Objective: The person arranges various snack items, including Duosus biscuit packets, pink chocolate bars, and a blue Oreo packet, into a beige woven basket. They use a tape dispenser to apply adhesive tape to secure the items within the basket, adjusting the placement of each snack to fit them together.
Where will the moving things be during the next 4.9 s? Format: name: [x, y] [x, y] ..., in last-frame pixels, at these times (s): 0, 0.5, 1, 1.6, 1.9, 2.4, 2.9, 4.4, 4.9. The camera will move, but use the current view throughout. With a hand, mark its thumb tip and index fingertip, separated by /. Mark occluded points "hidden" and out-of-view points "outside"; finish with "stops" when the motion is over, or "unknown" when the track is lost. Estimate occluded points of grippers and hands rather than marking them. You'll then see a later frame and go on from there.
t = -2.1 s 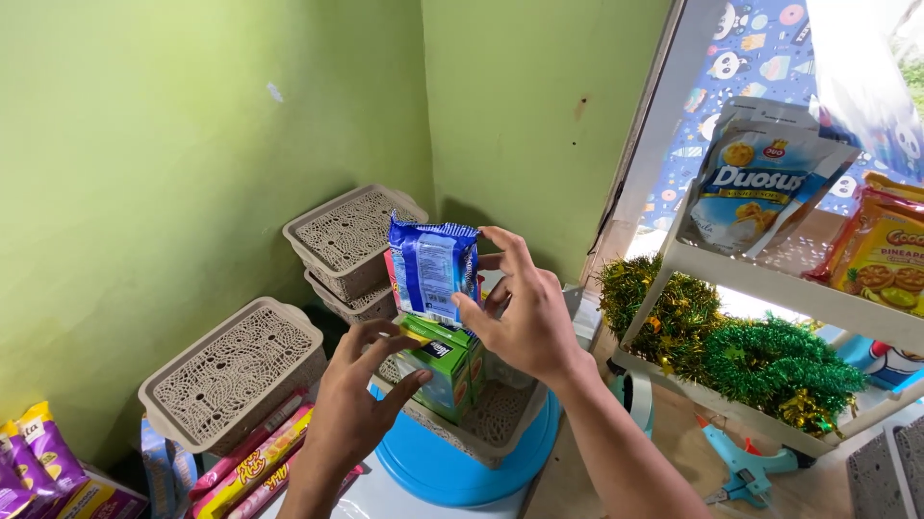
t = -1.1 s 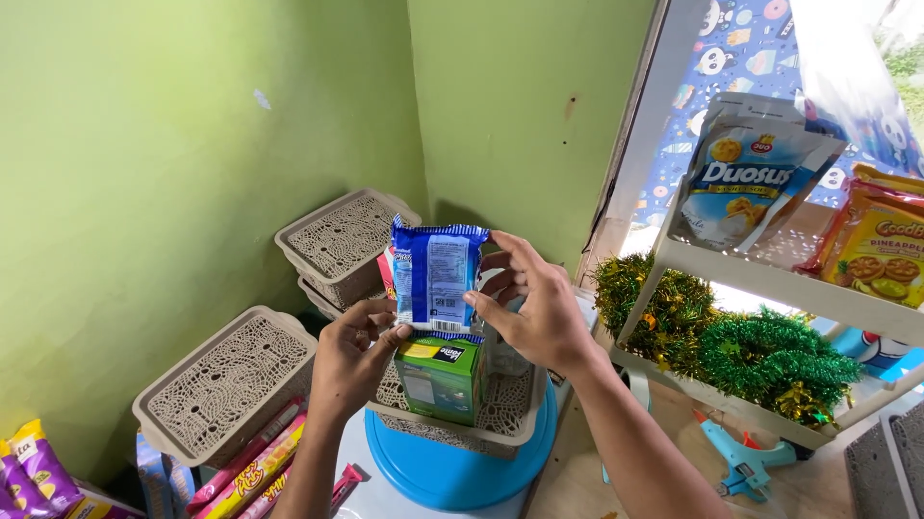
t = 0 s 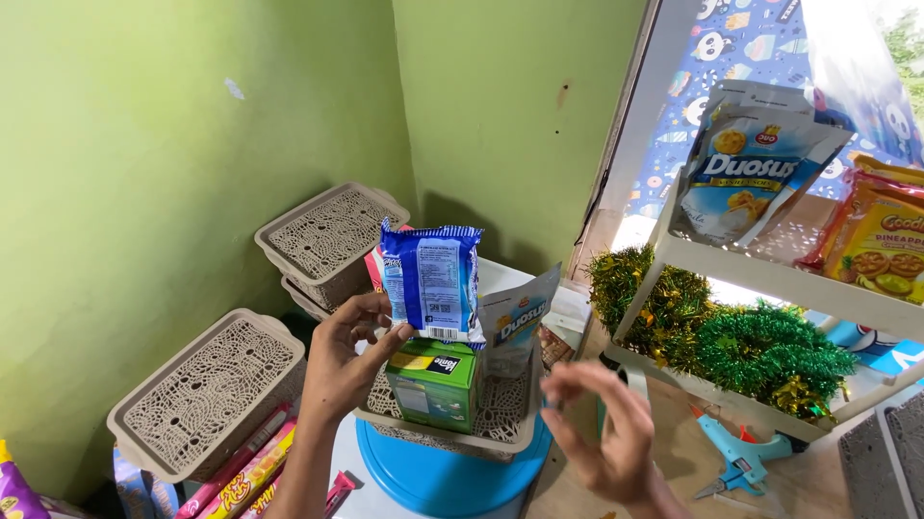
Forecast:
strip of clear tape: hidden hidden hidden hidden hidden [642, 474] [633, 472] [628, 486] outside
left hand: [406, 328]/[399, 310] [405, 329]/[396, 309] [596, 494]/[589, 513] [638, 443]/[635, 457] [640, 443]/[645, 459] [643, 478]/[648, 493] [631, 472]/[630, 493] [632, 486]/[618, 503] outside
right hand: [543, 412]/[549, 375] [555, 488]/[553, 464] [644, 468]/[642, 476] [661, 439]/[651, 416] [638, 483]/[653, 420] [635, 476]/[643, 428] [634, 476]/[638, 439] [642, 491]/[641, 442] outside/[590, 480]

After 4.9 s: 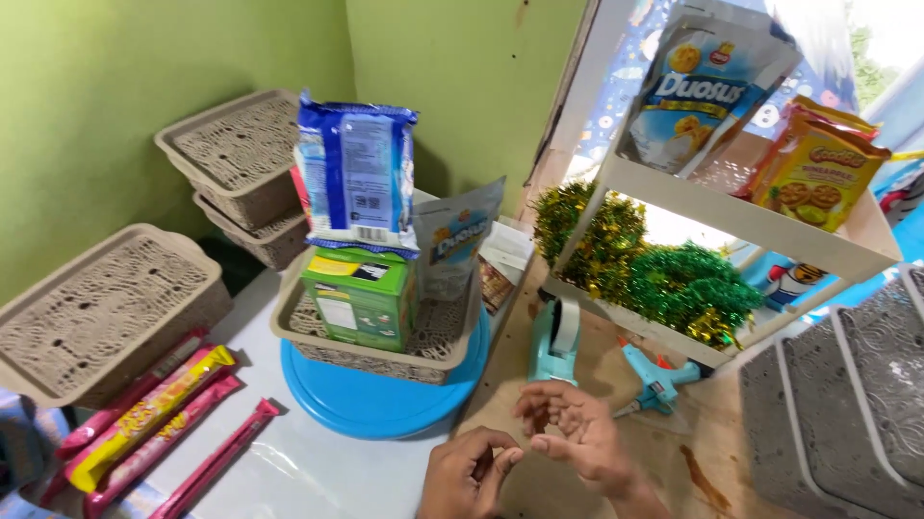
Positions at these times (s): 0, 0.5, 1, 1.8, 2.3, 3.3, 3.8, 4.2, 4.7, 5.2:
blue cookie packet: [358, 177] [358, 177] [361, 177] [356, 182] [374, 183] [377, 175] [378, 174] [382, 177] [377, 174] [385, 180]
strip of clear tape: [523, 448] [475, 385] [387, 244] [414, 260] [438, 250] [395, 226] [395, 224] [396, 228] [407, 227] [400, 240]
left hand: [518, 446]/[513, 455] [384, 394]/[383, 385] [336, 241]/[318, 213] [350, 246]/[339, 219] [360, 250]/[336, 222] [373, 246]/[340, 225] stops
right hand: [529, 436]/[521, 392] [480, 383]/[486, 357] [397, 247]/[396, 198] [384, 301]/[442, 226] [437, 258]/[457, 203] [405, 223]/[401, 192] [403, 222]/[396, 197] [405, 217]/[419, 179] [417, 223]/[439, 203] [418, 251]/[405, 243]

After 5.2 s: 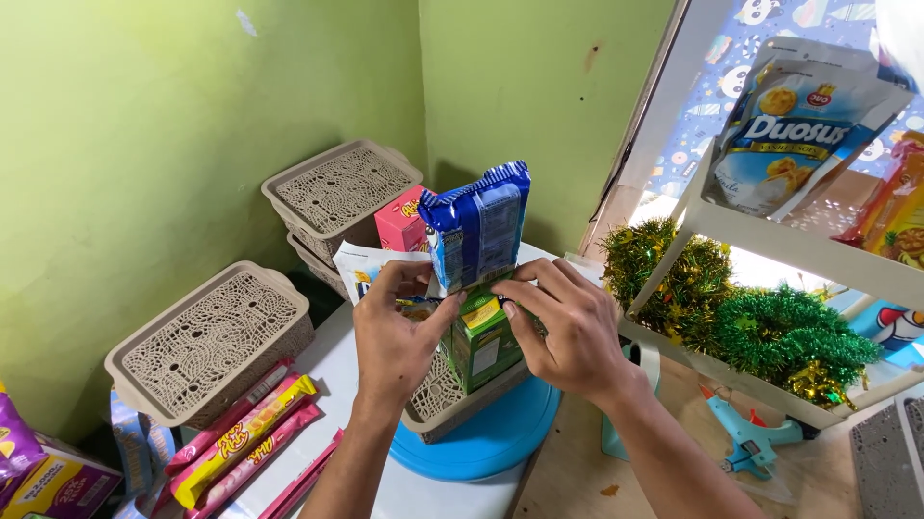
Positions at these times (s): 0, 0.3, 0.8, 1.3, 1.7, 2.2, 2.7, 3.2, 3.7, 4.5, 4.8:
left hand: [463, 295]/[434, 271] [463, 297]/[434, 270] [470, 289]/[435, 277] [474, 294]/[437, 286] [477, 294]/[436, 288] [468, 296]/[434, 282] [465, 297]/[436, 282] [463, 297]/[434, 281] [461, 298]/[436, 287] [450, 310]/[434, 291] [451, 319]/[424, 295]
right hand: [510, 300]/[495, 291] [507, 302]/[493, 293] [498, 304]/[493, 293] [504, 296]/[489, 288] [500, 287]/[488, 278] [496, 286]/[485, 286] [497, 291]/[489, 287] [509, 288]/[498, 289] [519, 295]/[515, 256] [518, 286]/[511, 249] [528, 287]/[524, 250]

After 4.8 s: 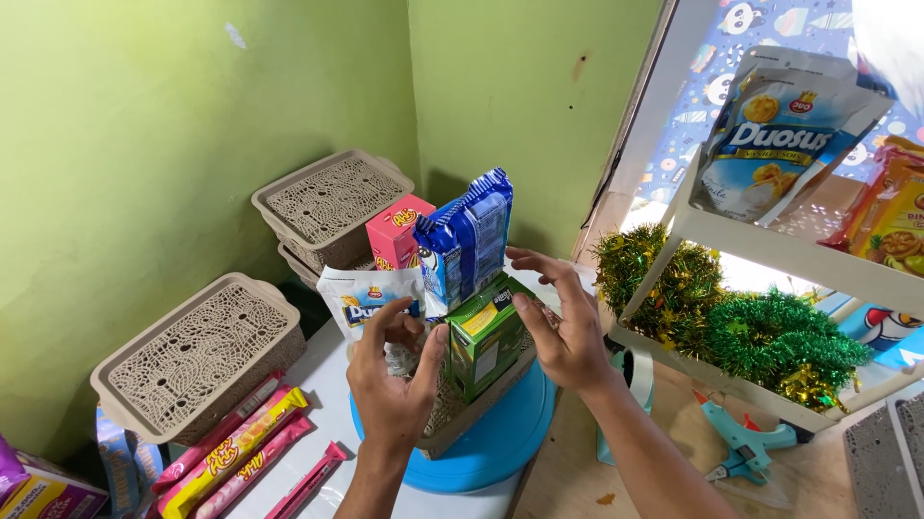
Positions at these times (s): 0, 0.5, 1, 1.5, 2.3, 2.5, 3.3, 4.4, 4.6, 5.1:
blue cookie packet: [465, 241] [465, 241] [465, 241] [449, 242] [445, 249] [446, 249] [436, 247] stops
green snack box: [488, 340] [489, 339] [485, 339] [477, 346] [463, 349] [463, 348] [455, 352] stops
beige woven basket with snacks: [461, 391] [460, 390] [457, 385] [456, 384] [455, 383] [455, 382] [452, 383] [456, 372] stops
left hand: [443, 331]/[416, 307] [444, 344]/[429, 319] [458, 360]/[430, 314] [432, 353]/[412, 306] [437, 353]/[407, 301] [440, 351]/[404, 301] [432, 352]/[401, 299] [635, 429]/[635, 440] [640, 423]/[640, 441] [637, 455]/[634, 476]
right hand: [519, 298]/[515, 261] [521, 295]/[510, 254] [519, 294]/[502, 264] [511, 314]/[503, 275] [510, 330]/[499, 291] [510, 332]/[498, 293] [499, 342]/[496, 299] [664, 429]/[653, 357] [628, 445]/[644, 366] [640, 451]/[645, 370]

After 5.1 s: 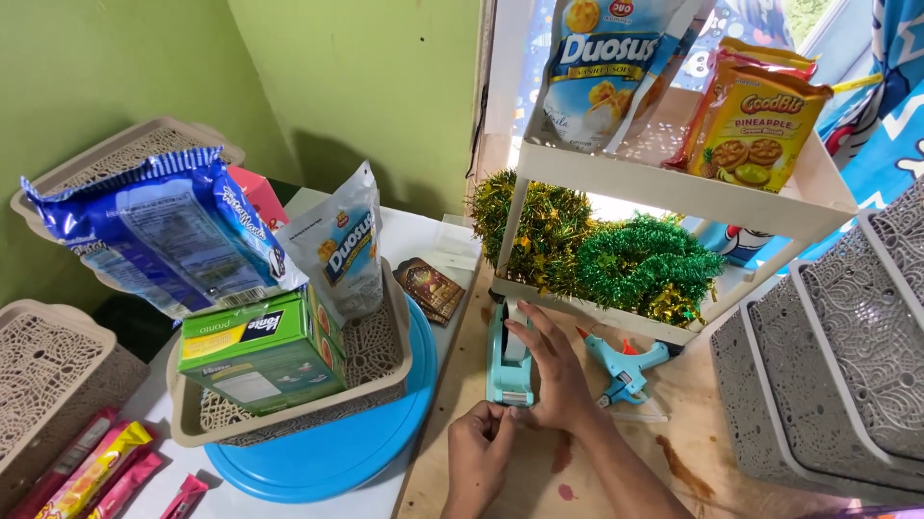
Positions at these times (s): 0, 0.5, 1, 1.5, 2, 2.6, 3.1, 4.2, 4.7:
strip of clear tape: [508, 405] [510, 406] [507, 409] [473, 441] [419, 439] [335, 281] [304, 270] [296, 285] [281, 282]
left hand: [514, 408]/[512, 428] [514, 409]/[511, 426] [515, 412]/[508, 426] [469, 450]/[477, 438] [422, 457]/[425, 431] [217, 438]/[185, 403] [244, 366]/[149, 304] [250, 361]/[163, 310] [251, 363]/[165, 310]
right hand: [503, 410]/[507, 323] [511, 400]/[507, 328] [512, 395]/[507, 330] [515, 445]/[515, 337] [415, 431]/[417, 436] [343, 273]/[342, 254] [316, 263]/[324, 232] [302, 284]/[312, 269] [302, 336]/[296, 279]

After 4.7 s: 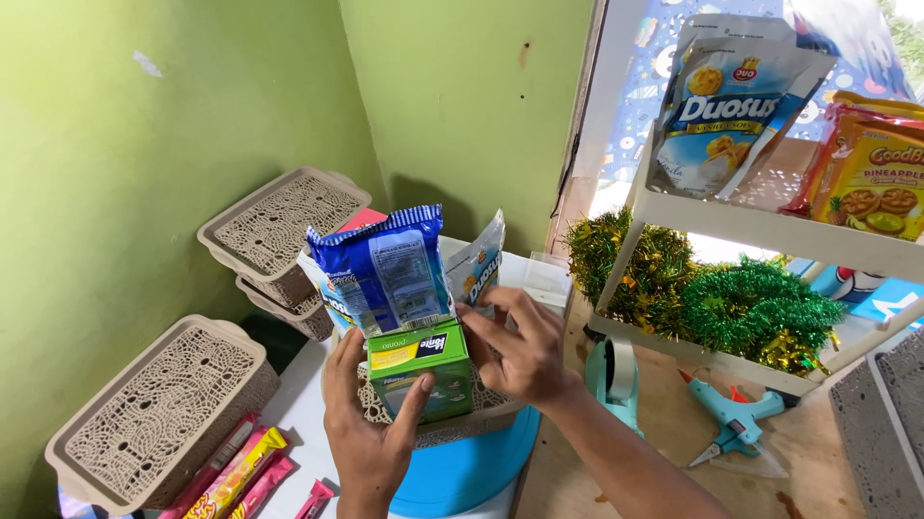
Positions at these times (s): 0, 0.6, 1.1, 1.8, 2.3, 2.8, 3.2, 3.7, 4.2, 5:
strip of clear tape: hidden hidden hidden hidden hidden hidden [624, 447] [624, 441] [624, 473] [324, 352]
left hand: [423, 378]/[357, 329] [421, 379]/[358, 331] [423, 380]/[357, 330] [429, 441]/[392, 423] [644, 424]/[626, 422] [627, 418]/[625, 431] [623, 452]/[629, 460] [630, 446]/[626, 460] [626, 473]/[618, 489] [308, 365]/[319, 346]
right hand: [479, 357]/[462, 308] [487, 348]/[460, 317] [489, 354]/[466, 303] [603, 397]/[607, 359] [635, 464]/[649, 389] [623, 446]/[630, 389] [625, 440]/[626, 394] [630, 439]/[629, 394] [615, 457]/[627, 394] [611, 463]/[628, 389]

